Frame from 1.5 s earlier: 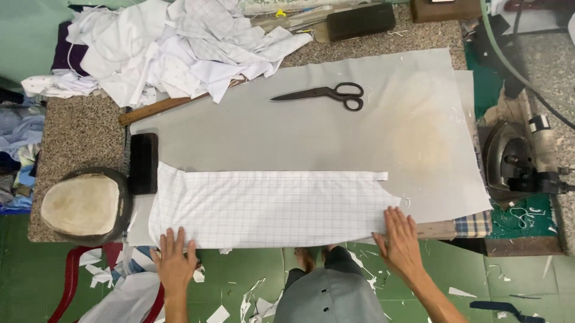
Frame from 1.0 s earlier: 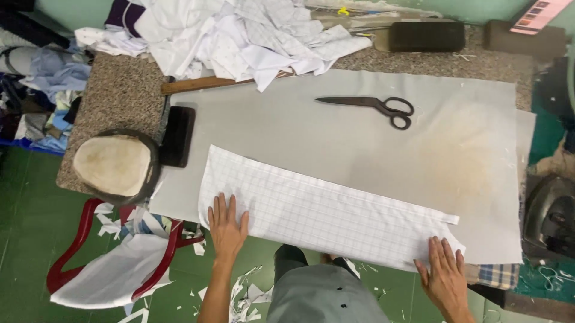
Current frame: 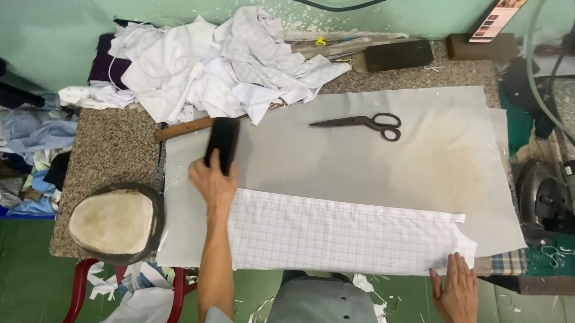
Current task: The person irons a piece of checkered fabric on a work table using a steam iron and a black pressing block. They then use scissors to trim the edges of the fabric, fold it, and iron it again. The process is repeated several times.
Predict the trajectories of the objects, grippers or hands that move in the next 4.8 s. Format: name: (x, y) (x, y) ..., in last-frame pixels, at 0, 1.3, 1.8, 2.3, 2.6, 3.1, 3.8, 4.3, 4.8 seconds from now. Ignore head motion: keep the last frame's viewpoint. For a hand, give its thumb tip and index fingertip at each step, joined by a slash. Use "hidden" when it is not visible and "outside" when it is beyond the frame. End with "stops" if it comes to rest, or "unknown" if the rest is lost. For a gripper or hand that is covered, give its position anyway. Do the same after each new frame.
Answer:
black pressing block: (222, 145) (279, 154) (249, 178) (215, 205) (222, 231) stops
steam iron: (544, 199) (544, 199) (544, 199) (544, 199) (546, 199) (543, 203) (364, 204) (293, 212) (356, 206)
right hand: (432, 275)/(451, 256) (472, 259)/(500, 263) (436, 305)/(459, 303) (532, 227)/outside (565, 210)/outside (546, 188)/(553, 188) (351, 213)/(349, 192) (267, 222)/(277, 210) (335, 216)/(344, 202)

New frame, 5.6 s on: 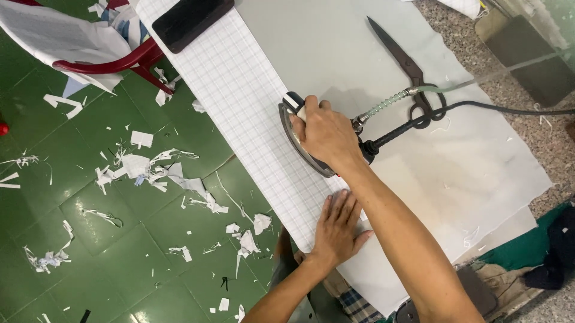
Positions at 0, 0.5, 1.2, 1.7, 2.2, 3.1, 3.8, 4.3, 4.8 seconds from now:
black pressing block: (192, 16) (192, 16) (192, 16) (192, 16) (192, 16) (202, 6) (317, 160) (350, 201) (309, 71)
steam iron: (319, 136) (319, 138) (346, 185) (354, 194) (347, 187) (354, 227) (365, 244) (383, 288) (384, 288)
left hand: (374, 233)/(361, 198) (373, 233)/(362, 204) (379, 275)/(372, 239) (355, 279)/(347, 248) (354, 286)/(348, 251) (208, 30)/outside (299, 171)/(327, 159) (333, 211)/(360, 205) (295, 87)/(318, 72)
right hand: (296, 121)/(310, 115) (289, 121)/(309, 120) (325, 170)/(340, 172) (333, 178)/(353, 181) (326, 167)/(347, 170) (370, 207)/(372, 230) (377, 220)/(381, 238) (398, 271)/(400, 290) (397, 271)/(404, 289)

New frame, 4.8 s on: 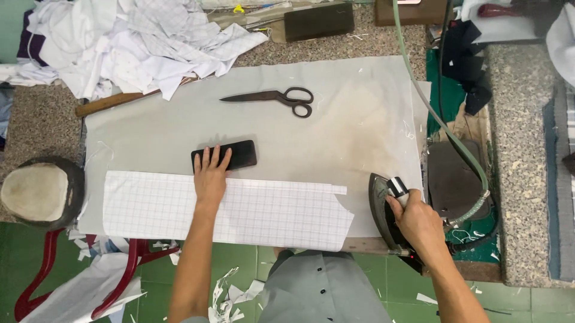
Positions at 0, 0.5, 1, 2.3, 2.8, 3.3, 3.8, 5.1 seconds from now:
black pressing block: (224, 157) (217, 154) (217, 154) (217, 154) hidden hidden hidden (302, 199)
steam iron: (400, 217) (394, 198) (392, 194) (250, 183) (188, 179) (164, 177) (166, 175) (127, 175)
left hand: (228, 171)/(230, 150) (339, 263)/(338, 232) (292, 203)/(298, 177) (155, 190)/(145, 179) (152, 188)/(139, 175) (147, 188)/(135, 177) (138, 187)/(132, 176) (307, 191)/(309, 194)
right hand: (388, 201)/(409, 204) (385, 185)/(405, 189) (384, 178)/(405, 182) (240, 187)/(248, 166) (173, 188)/(188, 174) (144, 184)/(162, 169) (151, 185)/(165, 169) (104, 181)/(117, 166)

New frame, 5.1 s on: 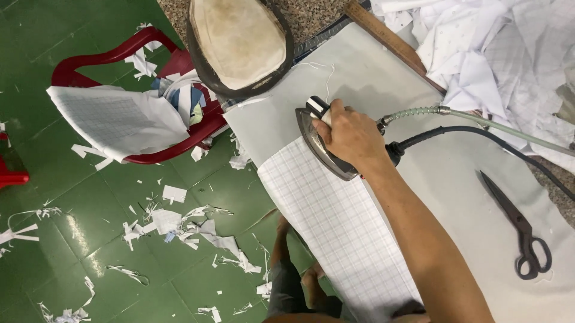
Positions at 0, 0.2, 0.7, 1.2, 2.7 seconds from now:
black pressing block: (410, 310) (406, 287) (362, 210) (367, 218) (353, 175)
steam iron: (339, 141) (340, 142) (329, 115) (333, 162) (378, 81)
left hand: (435, 322)/(427, 321) (417, 293)/(420, 292) (374, 224)/(392, 215) (307, 210)/(292, 190) (352, 195)/(361, 179)
right hand: (315, 121)/(337, 119) (314, 126)/(341, 122) (307, 112)/(332, 106) (312, 173)/(332, 151) (330, 112)/(349, 96)

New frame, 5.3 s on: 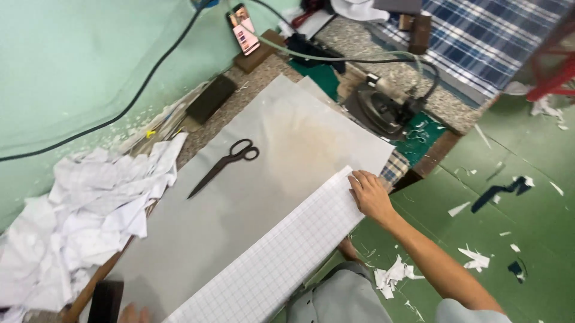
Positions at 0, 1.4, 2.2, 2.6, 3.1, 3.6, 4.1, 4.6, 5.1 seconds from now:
white checkered fabric piece: (274, 260) (210, 199) (254, 232) (249, 235) stops
black pressing block: (106, 303) (106, 303) (106, 303) (106, 303) (106, 303) (106, 303) (106, 303) (137, 299) (274, 213)
left hand: (157, 300)/(144, 295) outside outside (223, 310)/(191, 311) (223, 292)/(200, 293) (277, 240)/(260, 226) (124, 315)/(103, 320) (156, 298)/(131, 290) (288, 219)/(273, 202)
right hand: (350, 189)/(350, 176) (335, 125)/(321, 120) (348, 206)/(343, 191) (318, 216)/(313, 199) (334, 156)/(335, 141) (286, 222)/(276, 208) (285, 224)/(276, 209) (270, 242)/(262, 228) (372, 129)/(375, 113)

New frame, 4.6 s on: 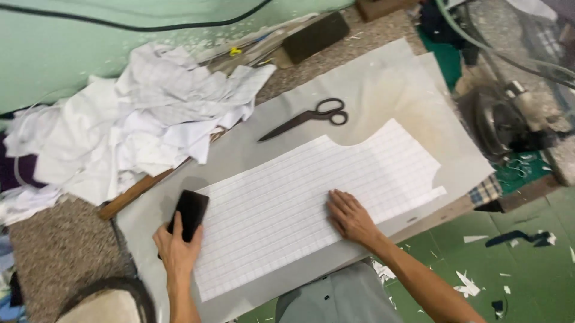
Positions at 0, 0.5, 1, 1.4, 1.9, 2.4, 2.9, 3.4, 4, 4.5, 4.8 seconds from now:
black pressing block: (185, 223) (346, 191) (411, 171) (298, 207) (198, 289) (232, 265) (221, 249) (227, 252) (219, 244) stops
steam iron: (505, 121) (505, 121) (503, 120) (504, 117) (343, 178) (214, 223) (191, 211) (188, 209) (183, 211) (165, 210) (161, 209)
left hand: (202, 228)/(181, 212) (355, 202)/(349, 181) (420, 182)/(414, 160) (313, 204)/(296, 190) (217, 275)/(193, 274) (244, 268)/(243, 250) (242, 249)/(229, 234) (248, 251)/(230, 236) (239, 243)/(223, 230) stops
right hand: (330, 217)/(326, 201) (485, 145)/(499, 129) (509, 118)/(520, 102) (498, 101)/(503, 98) (338, 177)/(335, 156) (201, 251)/(203, 225) (185, 236)/(181, 212) (168, 235)/(172, 217) (166, 239)/(168, 219) (150, 238)/(152, 219) (150, 235)/(147, 217)

